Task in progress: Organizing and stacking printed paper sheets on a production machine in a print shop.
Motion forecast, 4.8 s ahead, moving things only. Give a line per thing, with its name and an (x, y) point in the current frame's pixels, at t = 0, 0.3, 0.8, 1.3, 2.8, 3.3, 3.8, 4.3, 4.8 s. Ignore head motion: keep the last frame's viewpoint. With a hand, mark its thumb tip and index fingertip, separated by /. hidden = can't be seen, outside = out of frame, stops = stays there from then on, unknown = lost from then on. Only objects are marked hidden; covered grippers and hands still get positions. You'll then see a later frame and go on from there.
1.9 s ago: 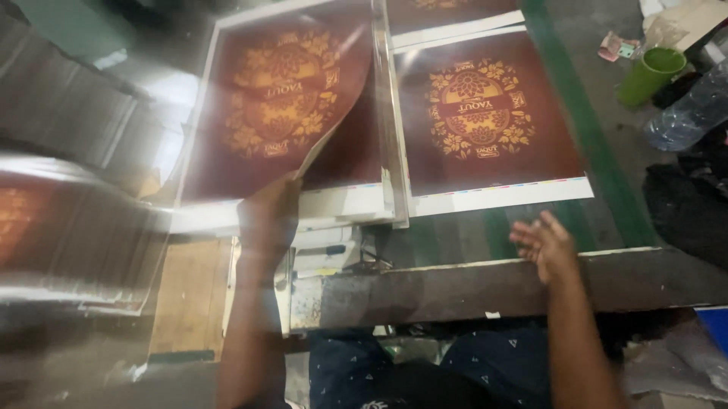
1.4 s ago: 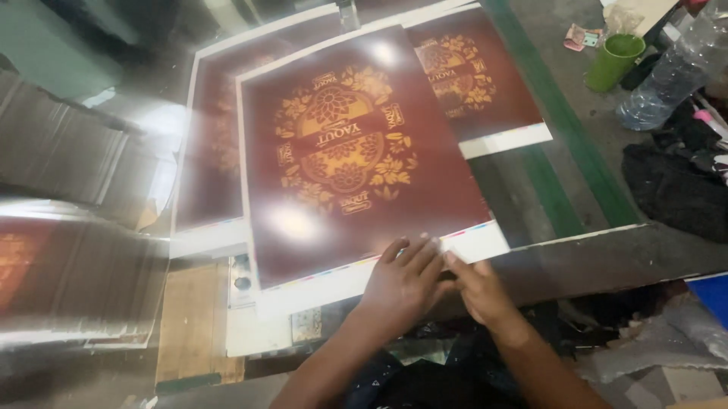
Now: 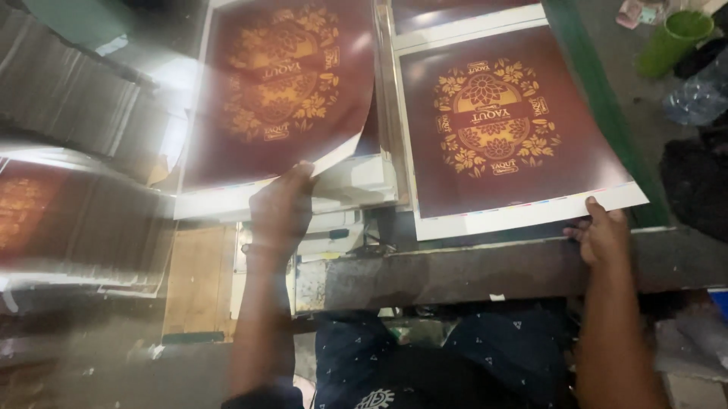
maroon and gold printed sheet: (496, 120) (509, 72) (509, 72) (509, 72) hidden hidden hidden hidden hidden
maroon and gold printed sheet: (281, 77) (303, 89) (397, 118) (503, 172) (494, 47) (494, 47) (494, 47) hidden hidden
maroon and gold printed sheet: hidden hidden (256, 84) (256, 84) (373, 122) (469, 154) (527, 180) (505, 147) (496, 112)
maroon and gold printed sheet: hidden hidden hidden hidden (280, 59) (280, 59) (287, 76) (309, 101) (355, 116)
left hand: (310, 179)/(308, 170) (351, 200)/(348, 190) (437, 265)/(428, 236) (329, 207)/(304, 171) (462, 276)/(451, 254) (334, 188)/(318, 158) (314, 174)/(304, 168) (333, 200)/(334, 190) (436, 245)/(426, 232)
right hand: (590, 202)/(593, 193) (558, 237)/(559, 224) (511, 240)/(509, 236) (634, 298)/(639, 279) (486, 244)/(478, 232) (609, 276)/(612, 264) (647, 307)/(652, 296) (601, 256)/(610, 240) (515, 258)/(512, 239)

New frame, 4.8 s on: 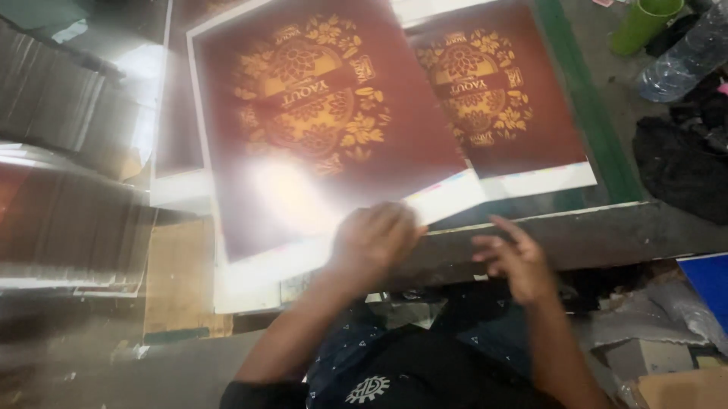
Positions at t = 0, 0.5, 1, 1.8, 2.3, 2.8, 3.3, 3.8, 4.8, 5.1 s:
maroon and gold printed sheet: (313, 97) (391, 122) (497, 153) (470, 137) (445, 30) (445, 30) (445, 30) (445, 30) hidden hidden
maroon and gold printed sheet: (182, 97) (182, 97) (182, 97) (246, 83) (274, 99) (353, 94) (463, 132) (492, 168) (466, 72) (466, 72)
maroon and gold printed sheet: hidden hidden hidden hidden hidden (212, 68) (212, 68) (237, 71) (246, 54) (286, 73)
left hand: (418, 231)/(408, 219) (351, 189)/(347, 178) (297, 182)/(275, 144) (279, 194)/(278, 187) (340, 227)/(337, 216) (442, 253)/(437, 229) (301, 186)/(272, 151) (286, 172)/(267, 171) (249, 140)/(256, 136) (382, 205)/(384, 188)
right hand: (497, 240)/(494, 220) (539, 238)/(537, 223) (630, 289)/(630, 272) (587, 243)/(594, 227) (552, 220)/(567, 209) (492, 229)/(486, 215) (609, 267)/(608, 246) (628, 298)/(625, 284) (559, 229)/(555, 218) (483, 235)/(477, 217)

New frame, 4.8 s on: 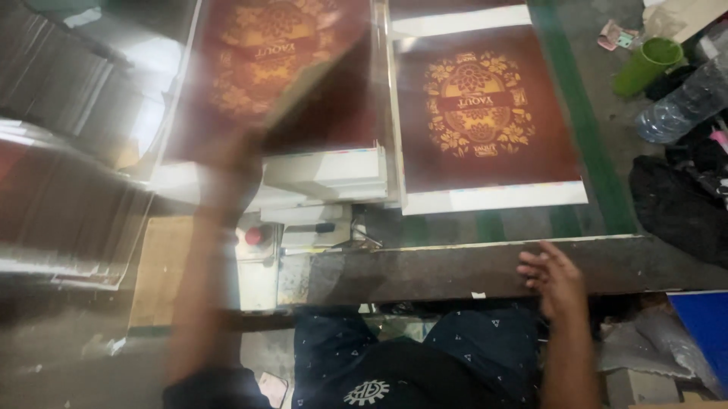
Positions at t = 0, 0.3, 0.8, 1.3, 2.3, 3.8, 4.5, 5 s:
maroon and gold printed sheet: (273, 59) (329, 81) (415, 133) (512, 180) (463, 18) (463, 18) (463, 18) hidden
maroon and gold printed sheet: (336, 123) (336, 123) (336, 123) (336, 123) (290, 80) (497, 174) (450, 30) (450, 30)
maroon and gold printed sheet: hidden hidden hidden hidden hidden (265, 53) (319, 109) (384, 117)
left hand: (260, 141)/(268, 138) (387, 214)/(390, 198) (350, 211)/(352, 195) (293, 189)/(289, 165) (306, 201)/(305, 190) (286, 147)/(286, 147) (390, 246)/(381, 240) (449, 284)/(440, 247)
right hand: (549, 251)/(545, 240) (478, 252)/(473, 234) (552, 251)/(558, 234) (622, 312)/(625, 305) (547, 229)/(565, 222) (587, 286)/(593, 274) (544, 244)/(545, 231) (501, 243)/(497, 233)

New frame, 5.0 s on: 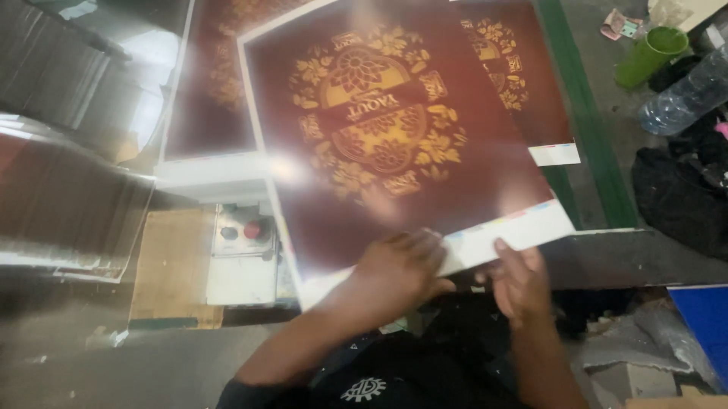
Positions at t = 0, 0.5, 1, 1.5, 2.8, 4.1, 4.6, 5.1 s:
maroon and gold printed sheet: (378, 116) (460, 162) (486, 184) (478, 133) outside stops
maroon and gold printed sheet: (222, 68) (222, 68) (233, 65) (278, 93) (484, 162) (473, 110) stops
maroon and gold printed sheet: hidden hidden hidden hidden (251, 64) (315, 109) (378, 127) (503, 157)
left hand: (445, 286)/(436, 248) (307, 189)/(285, 151) (264, 152)/(266, 153) (343, 211)/(339, 199) (306, 186)/(287, 145) (416, 265)/(403, 256) (427, 305)/(421, 269) (342, 204)/(307, 161)
right hand: (498, 241)/(495, 231) (586, 281)/(590, 265) (596, 296)/(603, 285) (568, 238)/(571, 227) (598, 290)/(603, 278) (548, 257)/(549, 242) (525, 248)/(521, 234) (605, 283)/(610, 269)

